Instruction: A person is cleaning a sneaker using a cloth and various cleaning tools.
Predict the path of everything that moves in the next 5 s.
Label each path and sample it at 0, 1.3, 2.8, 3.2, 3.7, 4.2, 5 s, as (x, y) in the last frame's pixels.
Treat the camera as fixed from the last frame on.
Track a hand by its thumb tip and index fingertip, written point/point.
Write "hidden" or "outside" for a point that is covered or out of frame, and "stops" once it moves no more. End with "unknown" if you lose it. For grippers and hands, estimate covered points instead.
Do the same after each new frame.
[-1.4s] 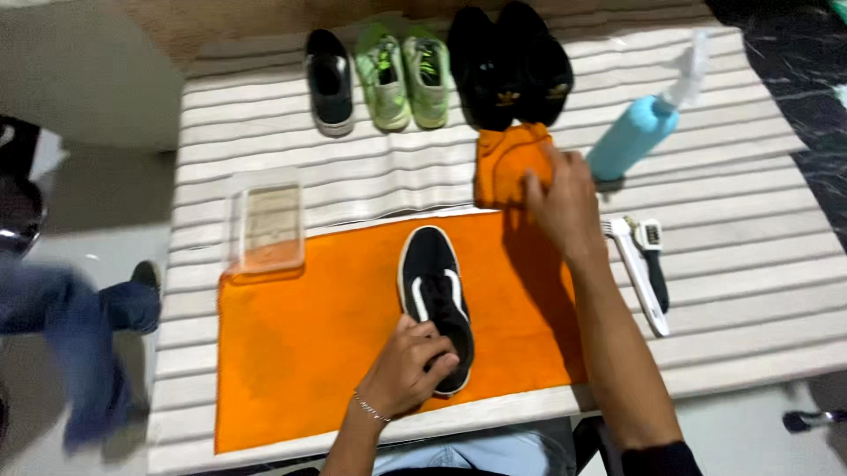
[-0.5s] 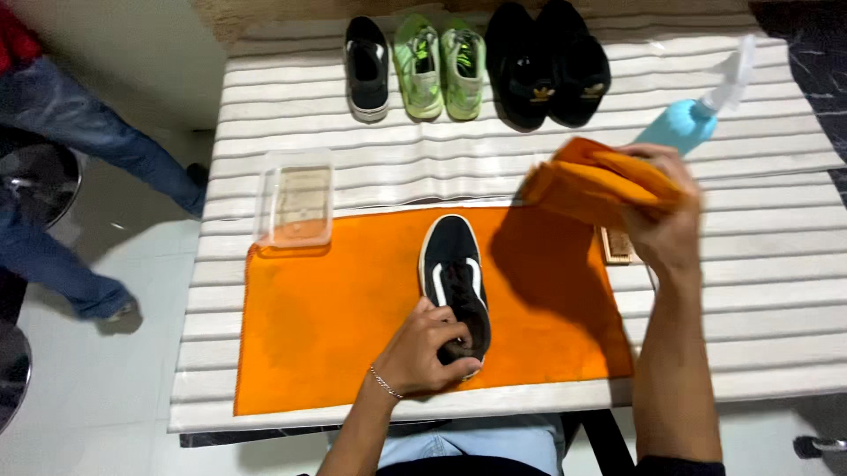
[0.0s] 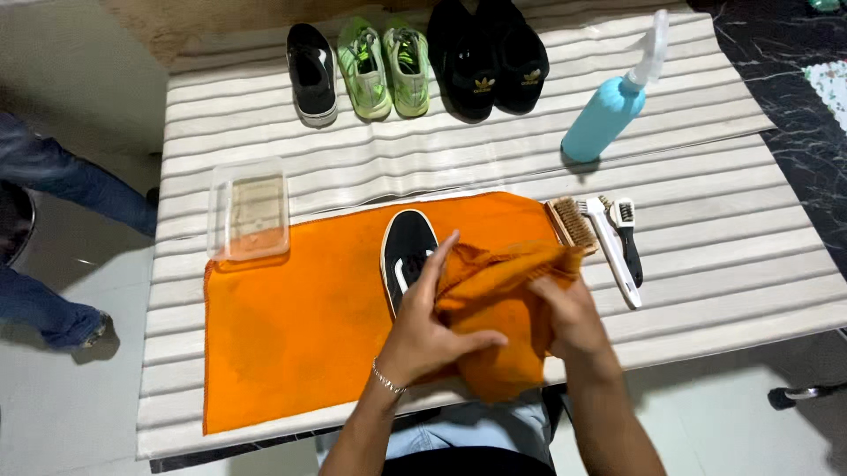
black sneaker with white stripe: (413, 275) (413, 275) (429, 294) (427, 314) (423, 290) (421, 287) (428, 291)
small orange cleaning cloth: (503, 311) (439, 325) (577, 326) (553, 350) (509, 411) (499, 402) (492, 366)
left hand: (512, 354)/(459, 239) (384, 296)/(383, 273) (401, 349)/(399, 345) (418, 349)/(393, 316) (412, 270)/(419, 260) (440, 251)/(412, 274) (421, 257)/(438, 255)
right hand: (517, 288)/(520, 260) (510, 211)/(521, 204) (558, 223)/(534, 229) (507, 257)/(494, 243) (447, 350)/(461, 324) (447, 334)/(445, 310) (450, 267)/(436, 253)

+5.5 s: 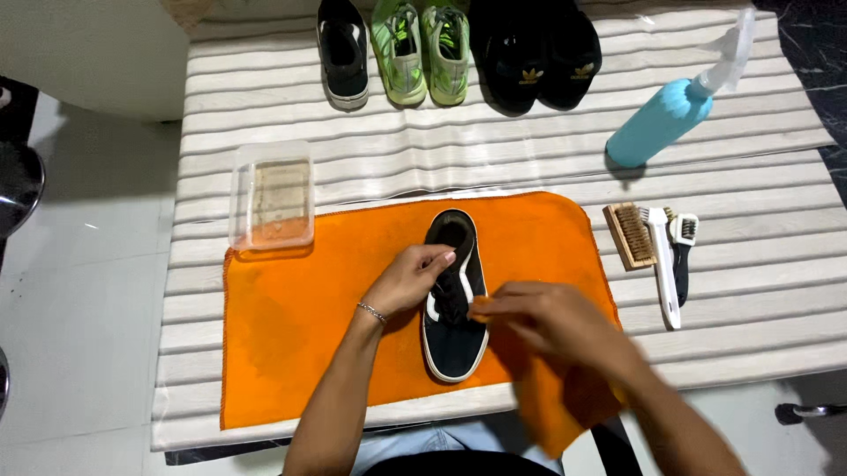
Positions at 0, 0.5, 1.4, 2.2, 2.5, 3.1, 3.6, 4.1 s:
black sneaker with white stripe: (454, 296) (452, 294) (452, 295) (430, 278) stops
small orange cleaning cloth: (556, 381) (546, 332) (549, 333) (522, 318) (527, 315) (527, 315) (525, 318) (538, 318)
left hand: (447, 256)/(458, 267) (444, 256)/(457, 262) (448, 255)/(462, 257) (417, 235)/(434, 236) (419, 236)/(431, 239) (420, 235)/(425, 253) (418, 238)/(423, 254) (433, 237)/(431, 241)
right hand: (503, 310)/(480, 305) (468, 264)/(458, 253) (472, 262)/(461, 259) (448, 275)/(439, 271) (455, 268)/(445, 265) (450, 277)/(431, 278) (457, 267)/(444, 262) (454, 337)/(450, 334)

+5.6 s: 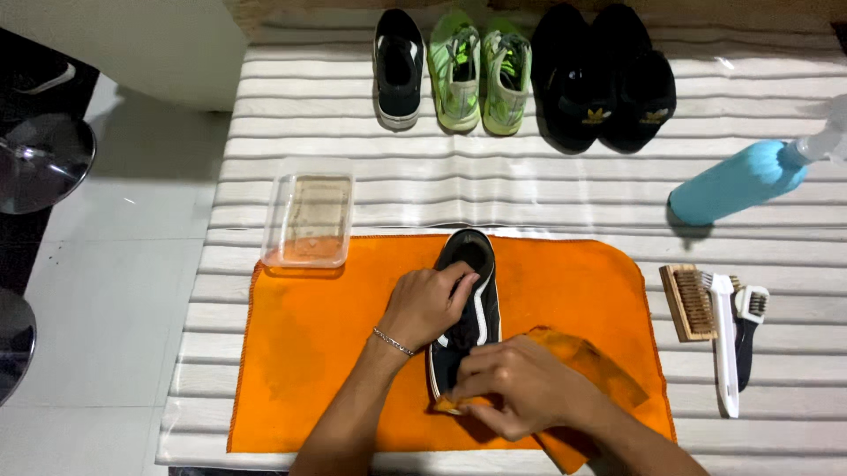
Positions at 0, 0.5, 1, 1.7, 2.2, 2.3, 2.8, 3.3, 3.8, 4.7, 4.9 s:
left hand: (473, 277)/(464, 282) (473, 279)/(467, 280) (475, 279)/(470, 282) (472, 280)/(466, 285) (474, 280)/(467, 284) (474, 280)/(468, 285) (474, 279)/(468, 285) (475, 278)/(464, 291) (479, 281)/(469, 282) (487, 295)/(467, 282) (487, 293)/(467, 283)
right hand: (464, 407)/(440, 403) (464, 381)/(442, 373) (471, 390)/(448, 397) (477, 385)/(459, 374) (485, 379)/(484, 375) (488, 394)/(467, 390) (475, 378)/(465, 371) (483, 396)/(470, 398) (483, 408)/(473, 412) (476, 402)/(461, 401) (484, 394)/(463, 387)

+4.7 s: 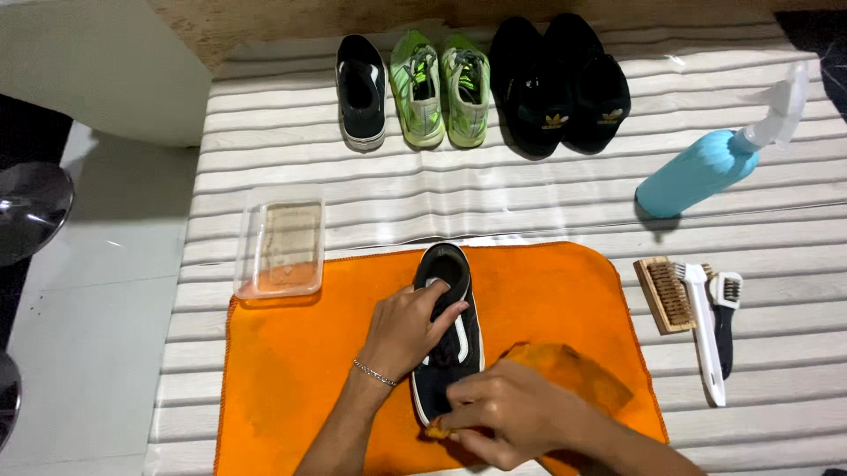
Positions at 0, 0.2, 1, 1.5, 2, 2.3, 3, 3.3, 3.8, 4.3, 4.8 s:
right hand: (457, 419)/(443, 420) (464, 410)/(444, 405) (445, 385)/(428, 378) (459, 399)/(438, 392) (467, 417)/(450, 418) (463, 413)/(450, 416) (445, 413)/(433, 411) (443, 421)/(434, 421) (467, 394)/(460, 385) (470, 400)/(463, 402) (459, 416)/(444, 418)

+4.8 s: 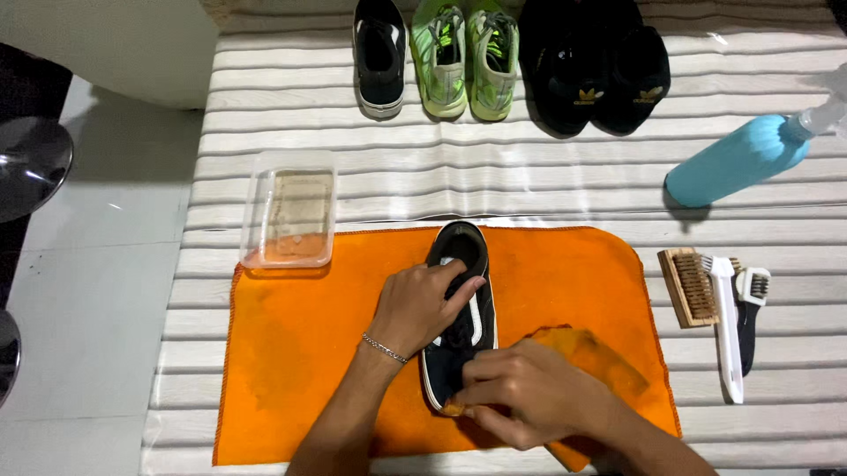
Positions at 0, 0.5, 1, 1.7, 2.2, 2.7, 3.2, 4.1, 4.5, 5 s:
right hand: (472, 401)/(455, 401) (469, 372)/(457, 362) (471, 403)/(454, 408) (456, 381)/(433, 361) (446, 399)/(425, 397) (447, 401)/(435, 395) (455, 390)/(432, 374) (465, 406)/(473, 394) (449, 371)/(444, 363) (465, 403)/(440, 407)

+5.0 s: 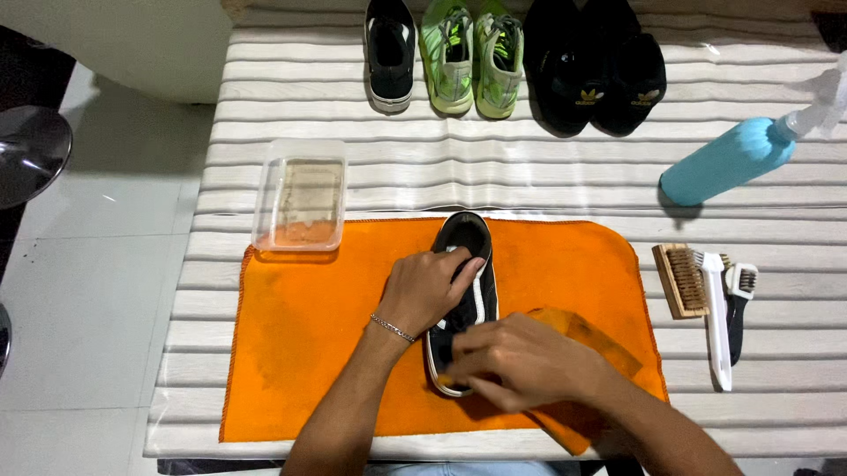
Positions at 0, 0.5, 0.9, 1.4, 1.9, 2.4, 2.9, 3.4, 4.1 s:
right hand: (470, 383)/(445, 387) (463, 379)/(441, 383) (467, 370)/(447, 366) (474, 382)/(451, 385) (481, 374)/(470, 366) (490, 298)/(475, 280) (483, 323)/(467, 319) (502, 310)/(480, 294) (500, 326)/(483, 323)

